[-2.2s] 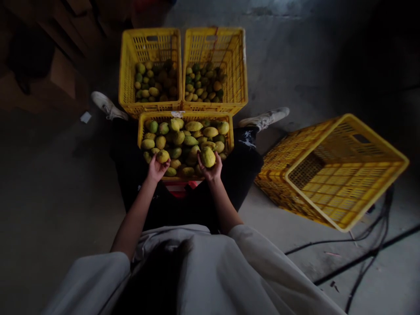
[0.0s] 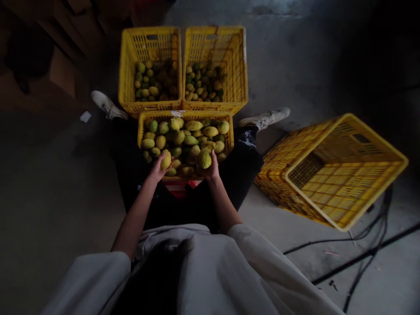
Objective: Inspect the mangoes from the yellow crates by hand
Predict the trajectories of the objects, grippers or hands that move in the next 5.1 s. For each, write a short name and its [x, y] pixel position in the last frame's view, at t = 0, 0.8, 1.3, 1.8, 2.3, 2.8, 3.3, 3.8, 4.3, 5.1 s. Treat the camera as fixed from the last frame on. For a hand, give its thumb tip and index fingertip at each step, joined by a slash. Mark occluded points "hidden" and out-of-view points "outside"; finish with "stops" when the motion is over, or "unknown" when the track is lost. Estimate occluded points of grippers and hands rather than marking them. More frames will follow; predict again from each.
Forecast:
yellow-green mango: [205, 159] [205, 157] [204, 151] [201, 160] [204, 160] [202, 158] [205, 155] [205, 157] [207, 157] [198, 157]
left hand: [164, 152]/[168, 152] [163, 152]/[165, 154] [156, 153]/[168, 154] [167, 158]/[165, 155] [163, 154]/[163, 151] [160, 152]/[159, 150] [156, 149]/[165, 150] [163, 150]/[165, 153] [158, 149]/[162, 150] [159, 152]/[162, 151]

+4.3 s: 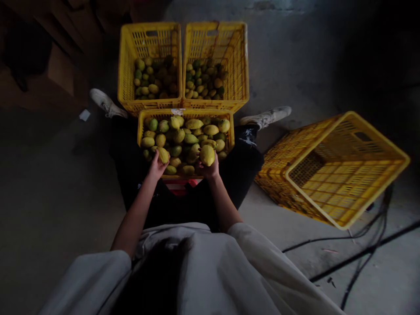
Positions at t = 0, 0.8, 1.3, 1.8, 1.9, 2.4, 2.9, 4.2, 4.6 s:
small yellow mango: [163, 156] [165, 157] [169, 159] [165, 160] [165, 161] [163, 158] [164, 158] [172, 161] [170, 158]
yellow-green mango: [207, 156] [198, 156] [201, 155] [205, 154] [204, 155] [203, 157] [204, 154] [201, 157] [198, 157]
left hand: [157, 148]/[161, 149] [159, 151]/[161, 149] [166, 152]/[164, 153] [166, 153]/[164, 150] [168, 152]/[165, 153] [156, 150]/[165, 152] [158, 152]/[165, 149] [171, 154]/[168, 149] [172, 155]/[167, 150]
right hand: [212, 146]/[200, 148] [206, 147]/[200, 149] [204, 151]/[206, 148] [211, 148]/[206, 147] [210, 148]/[205, 147] [210, 147]/[201, 149] [210, 146]/[200, 148] [206, 148]/[200, 149] [202, 153]/[200, 147]

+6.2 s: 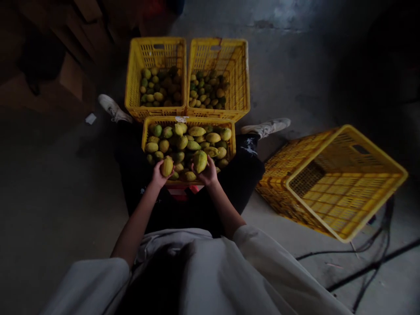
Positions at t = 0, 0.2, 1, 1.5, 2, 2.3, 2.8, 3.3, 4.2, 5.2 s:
small yellow mango: [167, 166] [167, 166] [169, 165] [214, 64] [200, 85] stops
yellow-green mango: [200, 162] [196, 142] [183, 66] [161, 77] stops
plump yellow mango: [182, 142] [182, 142] [182, 142] [182, 142] [182, 142] [182, 142] [182, 142] [182, 144] [173, 154] [167, 166]
long green-yellow mango: [194, 145] [194, 145] [194, 145] [194, 145] [194, 145] [194, 145] [194, 145] [192, 144] hidden [198, 162]
left hand: [163, 160]/[168, 156] [162, 161]/[165, 158] [162, 160]/[165, 159] [171, 87]/[194, 73] [118, 128]/[133, 126] [177, 161]/[174, 157] [181, 147]/[176, 141] [187, 149]/[184, 140] [175, 157]/[168, 146] [163, 155]/[167, 157]
right hand: [205, 155]/[200, 151] [199, 137]/[194, 134] [213, 98]/[197, 86] [241, 164]/[241, 157] [228, 162]/[227, 156] [215, 169]/[218, 165] [196, 142]/[196, 139] [188, 147]/[193, 141] unknown

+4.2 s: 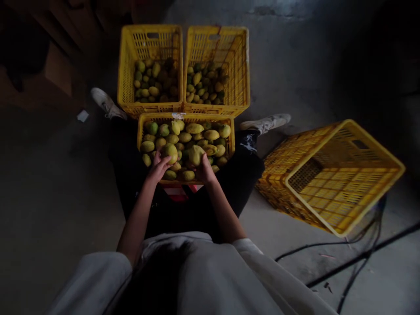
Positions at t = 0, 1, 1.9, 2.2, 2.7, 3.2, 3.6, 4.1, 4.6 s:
plump yellow mango: [170, 153] [164, 165] [164, 160] [163, 160] [163, 160] [163, 159] [164, 162] [163, 161] [167, 160]
long green-yellow mango: hidden [196, 161] [200, 161] [197, 162] [200, 162] [202, 161] [199, 157] [202, 160] [204, 156]
left hand: [172, 156]/[165, 145] [160, 154]/[164, 156] [161, 154]/[160, 154] [157, 157]/[159, 156] [159, 155]/[164, 154] [157, 156]/[163, 153] [157, 158]/[161, 151] [159, 155]/[163, 153] [165, 156]/[164, 155]

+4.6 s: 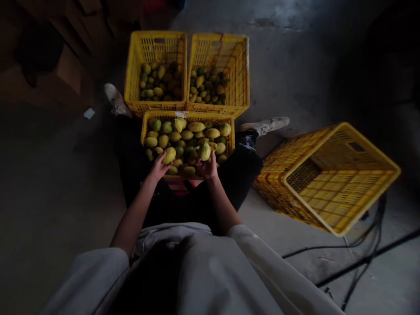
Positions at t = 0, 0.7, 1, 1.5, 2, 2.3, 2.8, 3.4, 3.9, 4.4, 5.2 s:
left hand: [167, 151]/[166, 151] [160, 150]/[169, 149] [163, 149]/[168, 150] [162, 150]/[167, 149] [160, 150]/[164, 148] [159, 150]/[165, 149] [163, 149]/[164, 149] [158, 150]/[163, 150] [164, 151]/[166, 150] [164, 149]/[164, 150] [160, 150]/[167, 149]

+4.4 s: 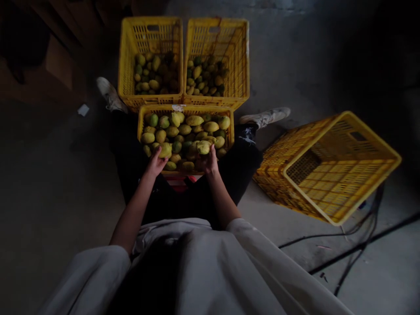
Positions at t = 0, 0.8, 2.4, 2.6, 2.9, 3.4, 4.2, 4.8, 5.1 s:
right hand: [211, 141]/[205, 143] [207, 143]/[201, 141] [211, 140]/[202, 144] [211, 140]/[202, 141] [212, 141]/[206, 138] [211, 143]/[205, 141] [220, 140]/[209, 140] [209, 142]/[202, 142] [206, 142]/[203, 142]

